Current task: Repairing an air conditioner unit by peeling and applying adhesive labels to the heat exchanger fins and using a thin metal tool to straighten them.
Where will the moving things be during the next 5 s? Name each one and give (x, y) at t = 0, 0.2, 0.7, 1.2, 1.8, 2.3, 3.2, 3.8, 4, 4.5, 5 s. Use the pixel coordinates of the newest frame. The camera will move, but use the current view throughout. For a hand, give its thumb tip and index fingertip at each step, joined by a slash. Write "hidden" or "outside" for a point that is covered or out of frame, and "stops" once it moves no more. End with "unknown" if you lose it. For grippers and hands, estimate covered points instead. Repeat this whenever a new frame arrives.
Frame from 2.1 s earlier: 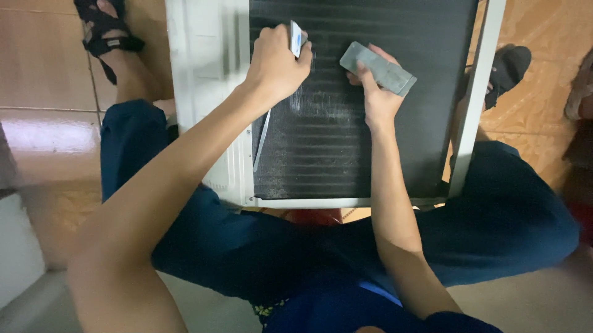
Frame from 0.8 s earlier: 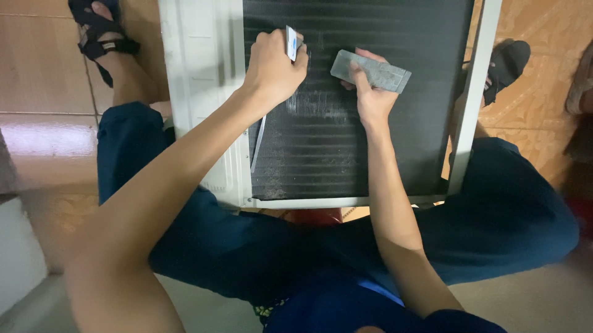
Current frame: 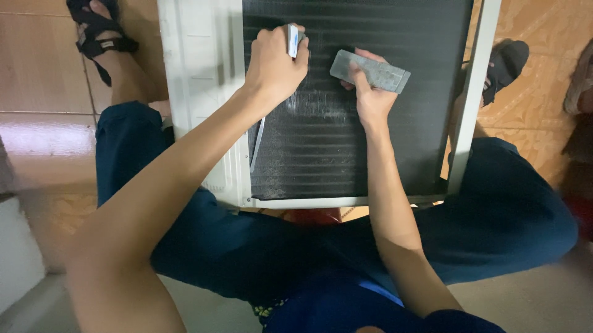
flat gray metal blade: (370, 71) (370, 71) (369, 71) (363, 58) (342, 49) (326, 31) (323, 30) (344, 48) (361, 53) (352, 60) (357, 56)
left hand: (303, 44)/(300, 31) (303, 43)/(300, 31) (303, 46)/(302, 38) (304, 48)/(301, 49) (302, 50)/(299, 48) (302, 51)/(297, 52) (301, 50)/(297, 50) (303, 51)/(300, 46) (303, 53)/(300, 47) (306, 53)/(301, 48) (303, 37)/(302, 28)
right hand: (352, 66)/(358, 51) (353, 65)/(358, 52) (352, 65)/(358, 51) (346, 54)/(348, 38) (325, 44)/(329, 28) (315, 33)/(316, 26) (314, 40)/(316, 39) (325, 51)/(319, 43) (344, 50)/(339, 40) (336, 53)/(334, 42) (344, 48)/(345, 35)

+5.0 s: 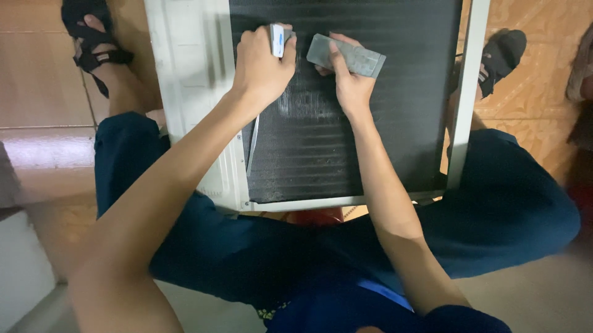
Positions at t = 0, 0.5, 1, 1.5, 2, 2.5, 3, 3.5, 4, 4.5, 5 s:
flat gray metal blade: (346, 56) (346, 56) (342, 56) (332, 56) (331, 54) (327, 49) (333, 53) (329, 53) (348, 52) stops
left hand: (290, 41)/(289, 32) (291, 45)/(288, 36) (291, 48)/(290, 50) (291, 52)/(290, 53) (292, 52)/(289, 51) (292, 53)/(287, 51) (293, 51)/(287, 44) (291, 54)/(288, 50) (290, 53)/(288, 50) (291, 52)/(283, 48) (288, 39)/(287, 27)
right hand: (332, 49)/(332, 36) (331, 48)/(332, 35) (327, 48)/(328, 35) (316, 55)/(312, 45) (314, 52)/(311, 44) (309, 51)/(305, 47) (314, 51)/(310, 43) (314, 50)/(309, 43) (334, 47)/(332, 36) (341, 46)/(341, 37) (338, 48)/(338, 37)

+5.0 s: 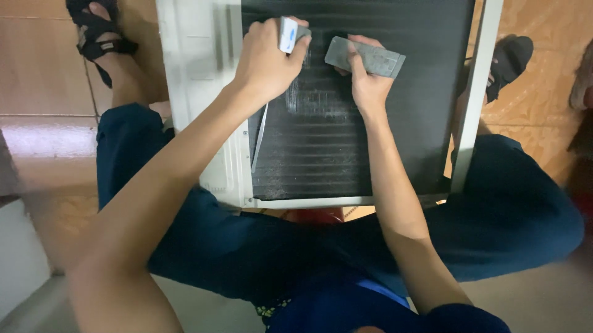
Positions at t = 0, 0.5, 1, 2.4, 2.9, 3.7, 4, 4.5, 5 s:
scraper with white and blue handle: (291, 35) (290, 38) (293, 57) (284, 49) (294, 55) (290, 68) stops
flat gray metal blade: (365, 58) (364, 58) (365, 53) (365, 58) (364, 59) (338, 78) (337, 78) (336, 73) (331, 64)
left hand: (303, 39)/(303, 27) (300, 44)/(300, 30) (292, 48)/(309, 33) (293, 50)/(295, 38) (294, 60)/(296, 54) (294, 71)/(297, 65) stops
right hand: (352, 50)/(353, 39) (350, 50)/(351, 39) (349, 48)/(359, 29) (352, 52)/(354, 38) (350, 53)/(351, 39) (324, 76)/(321, 62) (322, 73)/(321, 58) (322, 72)/(319, 57) (316, 64)/(313, 54)

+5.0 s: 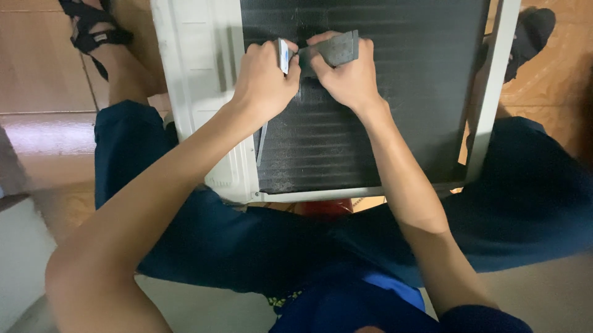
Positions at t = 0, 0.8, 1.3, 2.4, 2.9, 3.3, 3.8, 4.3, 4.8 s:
scraper with white and blue handle: (284, 56) (284, 55) (281, 55) (279, 57) (280, 54) (277, 55) (272, 38) (273, 56) (278, 58)
flat gray metal blade: (330, 52) (319, 41) (333, 47) (331, 51) (315, 47) (323, 54) (319, 50) (380, 61) (377, 62)
left hand: (293, 61)/(294, 54) (291, 63)/(295, 54) (294, 60)/(287, 52) (290, 60)/(289, 57) (289, 61)/(292, 60) (288, 60)/(288, 60) (287, 42)/(288, 36) (287, 57)/(288, 51) (292, 56)/(294, 47)
right hand: (314, 53)/(311, 42) (305, 48)/(304, 42) (315, 47)/(307, 39) (314, 51)/(308, 42) (303, 51)/(300, 44) (305, 53)/(301, 48) (306, 58)/(302, 52) (364, 56)/(361, 40) (363, 54)/(364, 40)

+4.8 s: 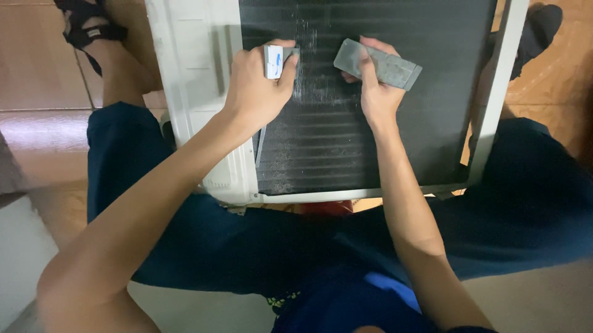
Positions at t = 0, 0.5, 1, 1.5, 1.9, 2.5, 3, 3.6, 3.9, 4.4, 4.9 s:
scraper with white and blue handle: (276, 61) (273, 59) (275, 59) (282, 59) (282, 62) (288, 67) (282, 77) stops
flat gray metal blade: (377, 65) (374, 67) (375, 66) (374, 67) (373, 67) (370, 68) (350, 75) (335, 71) (335, 72) (332, 71) (327, 70)
left hand: (291, 60)/(292, 50) (290, 57)/(291, 45) (290, 59)/(290, 48) (292, 61)/(292, 44) (291, 61)/(293, 46) (293, 69)/(295, 59) (293, 78)/(295, 68) stops
right hand: (363, 56)/(365, 42) (359, 58)/(361, 43) (359, 57)/(362, 43) (358, 58)/(361, 45) (357, 59)/(359, 45) (355, 58)/(357, 46) (335, 74)/(329, 59) (320, 72)/(313, 57) (319, 71)/(314, 58) (317, 70)/(312, 58) (311, 68)/(308, 60)

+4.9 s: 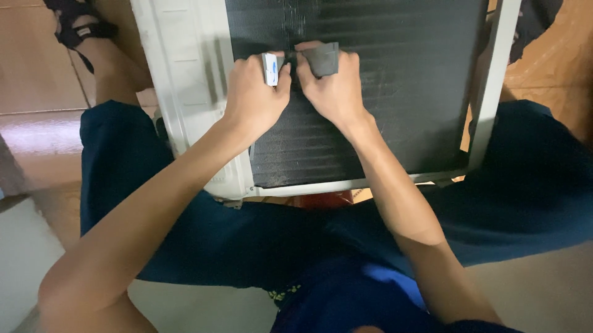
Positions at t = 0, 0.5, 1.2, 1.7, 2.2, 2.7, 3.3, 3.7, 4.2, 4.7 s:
scraper with white and blue handle: (272, 68) (268, 68) (267, 66) (266, 68) (248, 39) (255, 42) (254, 34) (253, 31) (256, 30) (263, 33)
flat gray metal blade: (319, 60) (325, 59) (349, 47) (351, 52) (349, 54) (349, 55) (348, 57) (348, 57) (349, 56) (338, 22)
left hand: (283, 69)/(282, 63) (281, 69)/(280, 64) (281, 67)/(282, 61) (278, 67)/(280, 60) (272, 34)/(272, 19) (275, 34)/(275, 19) (274, 26)/(273, 9) (273, 22)/(272, 6) (273, 23)/(273, 11) (276, 35)/(274, 28)
right hand: (301, 59)/(298, 51) (307, 58)/(299, 47) (331, 43)/(326, 31) (333, 45)/(329, 32) (331, 46)/(329, 35) (331, 47)/(328, 36) (330, 49)/(327, 38) (330, 50)/(327, 39) (330, 49)/(327, 38) (318, 16)/(315, 3)

